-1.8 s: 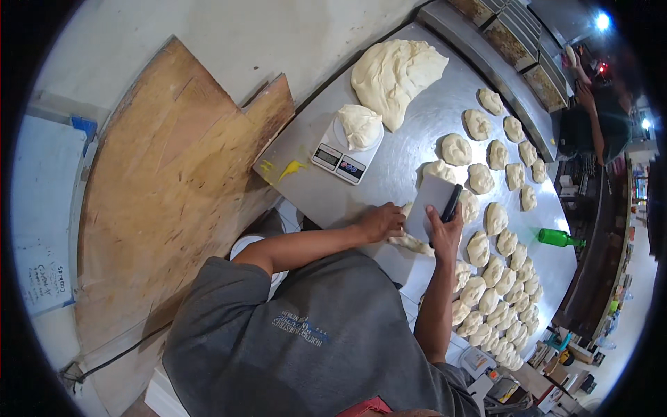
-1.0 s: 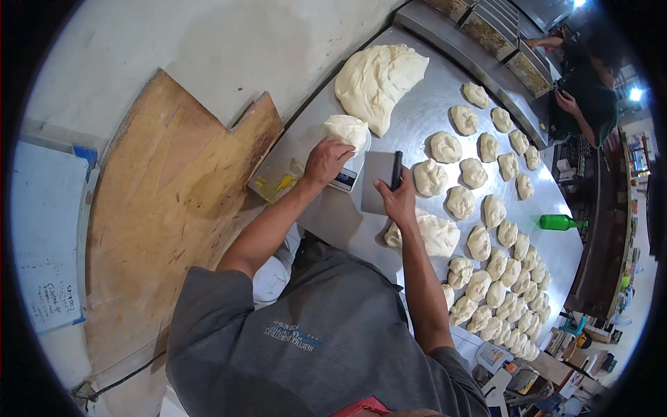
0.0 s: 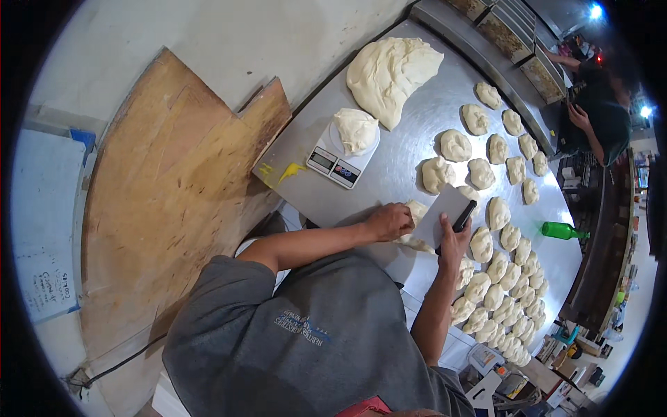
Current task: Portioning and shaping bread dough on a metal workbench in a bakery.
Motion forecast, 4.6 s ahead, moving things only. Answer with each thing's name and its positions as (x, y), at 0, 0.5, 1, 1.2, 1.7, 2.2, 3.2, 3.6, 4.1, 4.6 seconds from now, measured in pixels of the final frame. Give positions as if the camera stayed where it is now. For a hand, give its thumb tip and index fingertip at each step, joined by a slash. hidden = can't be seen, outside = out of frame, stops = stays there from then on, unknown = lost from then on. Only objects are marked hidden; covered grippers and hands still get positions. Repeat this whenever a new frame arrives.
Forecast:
metal dough scraper with black handle: (446, 216) (425, 222) (441, 221) (453, 215) (469, 236) (461, 247) (423, 223) (423, 220) (439, 239) (424, 236)
round dough portion: (355, 130) (368, 131) (377, 87) (456, 64) (461, 71) stops
round dough portion: hidden hidden hidden hidden hidden hidden (407, 214) (365, 135) stops
thick slab of dough: (419, 222) (419, 222) (419, 222) (419, 222) (419, 222) (446, 219) (463, 245) stops
left hand: (408, 232)/(410, 228) (372, 151)/(373, 125) (357, 70)/(373, 75) (452, 71)/(450, 54) (471, 84)/(464, 66) (417, 232)/(434, 208) (395, 223)/(411, 203) (357, 142)/(371, 123) (416, 242)/(411, 234) (395, 199)/(398, 191)
right hand: (444, 217)/(454, 211) (426, 221)/(435, 215) (442, 218)/(447, 215) (452, 214)/(458, 214) (472, 231)/(475, 234) (460, 246)/(467, 245) (420, 228)/(432, 221) (420, 225)/(433, 216) (440, 240)/(444, 231) (423, 241)/(432, 223)

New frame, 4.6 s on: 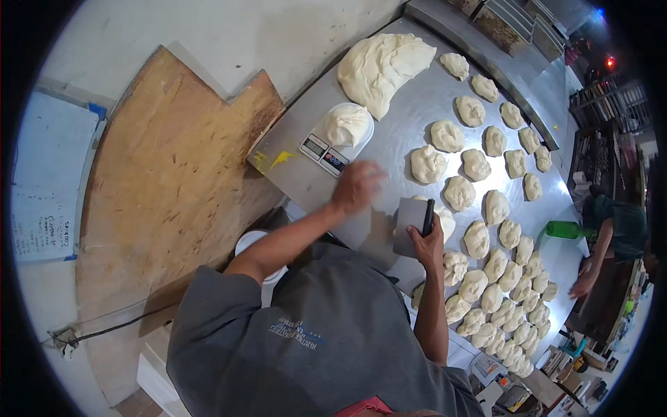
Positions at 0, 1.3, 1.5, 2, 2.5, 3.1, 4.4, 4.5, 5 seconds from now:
metal dough scraper with black handle: (413, 225) (447, 190) (453, 217) (430, 211) (387, 172) (379, 150) (425, 210) stops
round dough portion: (347, 125) (347, 125) (347, 125) (347, 125) (347, 125) (347, 125) (353, 128) (354, 126) (339, 111)
left hand: (381, 187)/(384, 178) (403, 220)/(410, 211) (406, 234)/(410, 228) (399, 222)/(402, 217) (356, 145)/(356, 138) (394, 186)/(400, 182) (353, 149)/(353, 120) (356, 144)/(353, 118) (331, 103)/(341, 99)
right hand: (411, 230)/(422, 213) (442, 192)/(456, 187) (447, 219)/(461, 215) (430, 211)/(440, 205) (384, 173)/(396, 163) (376, 159)/(386, 150) (424, 212)/(440, 208) (422, 212)/(438, 209) (423, 215)/(436, 214)

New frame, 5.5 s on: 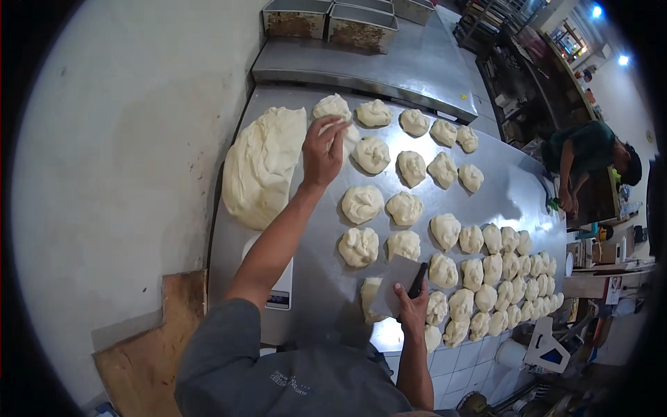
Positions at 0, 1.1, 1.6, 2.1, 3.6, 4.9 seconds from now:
metal dough scraper with black handle: (399, 286) (412, 299) (383, 285) (384, 286) (377, 303) (375, 290)
round dough portion: (343, 139) (326, 143) stops
round dough portion: hidden hidden (370, 293) (320, 286) (265, 256) (357, 299)
thick slab of dough: (372, 298) (392, 297) stops
left hand: (346, 136)/(347, 118) (383, 312)/(390, 279) (372, 311)/(371, 285) (329, 304)/(317, 274) (301, 271)/(282, 253) (361, 314)/(366, 302)
right hand: (398, 286)/(409, 277) (413, 304)/(424, 288) (386, 294)/(395, 280) (383, 291)/(392, 276) (374, 307)/(378, 286) (376, 298)/(385, 281)

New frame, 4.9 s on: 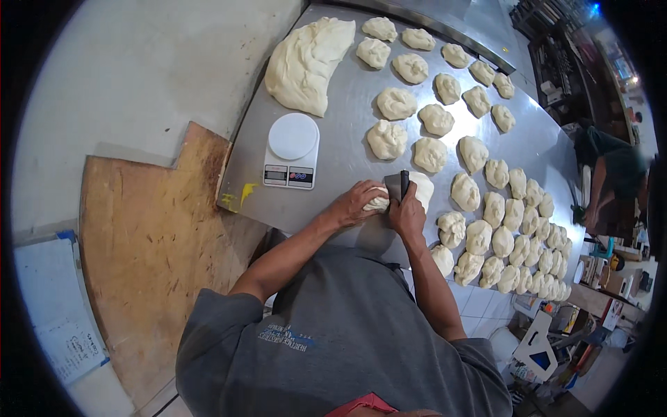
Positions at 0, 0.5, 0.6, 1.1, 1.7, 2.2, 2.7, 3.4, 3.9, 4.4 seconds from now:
metal dough scraper with black handle: (396, 193) (398, 199) (400, 202) (421, 205) (401, 207) (395, 198) (405, 203) (399, 203) (317, 149) (332, 130)
round dough portion: (376, 198) (314, 144) (300, 133) (290, 137) stops
left hand: (377, 213)/(385, 198) (319, 151)/(318, 129) (308, 141)/(307, 120) (393, 199)/(397, 187) (382, 204)/(382, 200) (316, 146)/(314, 136) (382, 204)/(389, 194) (349, 173)/(346, 158) (292, 136)/(291, 131) (344, 184)/(346, 175)
right hand: (395, 202)/(408, 186) (396, 200)/(409, 188) (400, 198)/(408, 189) (423, 203)/(425, 199) (399, 209)/(411, 194) (393, 202)/(408, 187) (402, 205)/(412, 194) (396, 205)/(409, 194) (317, 154)/(326, 133) (330, 138)/(339, 121)

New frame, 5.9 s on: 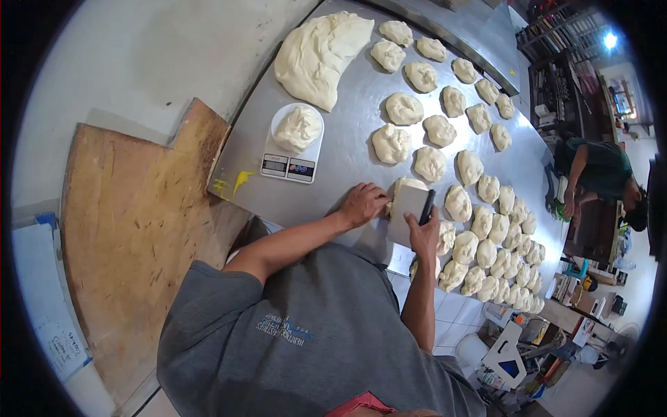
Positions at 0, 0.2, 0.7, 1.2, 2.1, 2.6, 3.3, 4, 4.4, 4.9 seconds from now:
metal dough scraper with black handle: (411, 215) (397, 218) (391, 212) (391, 215) (419, 231) (434, 233) (411, 187) (416, 202) (410, 196) (397, 212)
round dough portion: (298, 128) (298, 128) (298, 128) (305, 125) (373, 85) stops
thick slab of dough: (407, 193) (407, 193) (407, 193) (407, 193) (407, 193) (418, 200) (396, 199) (301, 130) stops
left hand: (383, 206)/(387, 197) (379, 206)/(380, 202) (356, 175)/(360, 170) (316, 139)/(312, 120) (388, 94)/(378, 76) (399, 220)/(424, 192) (386, 217)/(396, 196) (300, 137)/(303, 108) (377, 228)/(382, 211) (361, 206)/(359, 197)
right hand: (409, 214)/(421, 204) (397, 220)/(411, 206) (389, 216)/(405, 201) (388, 218)/(404, 203) (419, 231)/(433, 227) (435, 232)/(447, 227) (409, 201)/(422, 191) (420, 199)/(423, 192) (414, 195)/(414, 190) (398, 211)/(406, 206)

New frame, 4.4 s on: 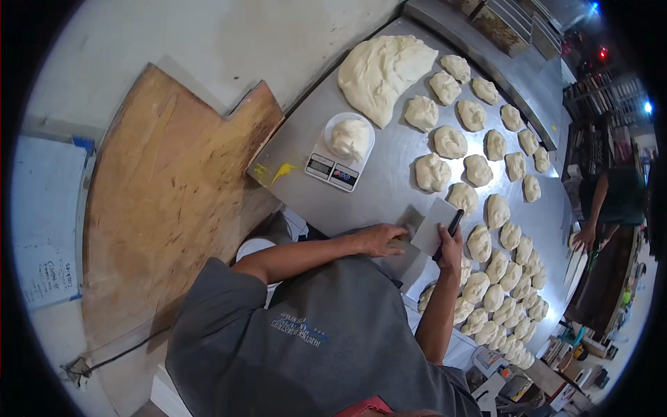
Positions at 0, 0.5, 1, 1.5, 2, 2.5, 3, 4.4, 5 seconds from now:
metal dough scraper with black handle: (437, 226) (421, 238) (404, 213) (413, 220) (413, 235) (394, 194) (369, 154) (423, 234) (417, 234)
small dough scrap: hidden (398, 219) (377, 168) hidden hidden hidden hidden hidden hidden
left hand: (399, 249)/(408, 235) (389, 225)/(390, 216) (371, 174)/(376, 165) (386, 199)/(397, 189) (393, 223)/(401, 217) (356, 139)/(352, 125) (346, 142)/(346, 131) (403, 228)/(407, 221) (384, 185)/(391, 161)
right hand: (440, 226)/(441, 221) (423, 238)/(431, 235) (403, 214)/(414, 214) (415, 219)/(415, 219) (415, 231)/(423, 230) (393, 192)/(406, 185) (365, 152)/(379, 144) (426, 230)/(433, 228) (415, 231)/(425, 229)

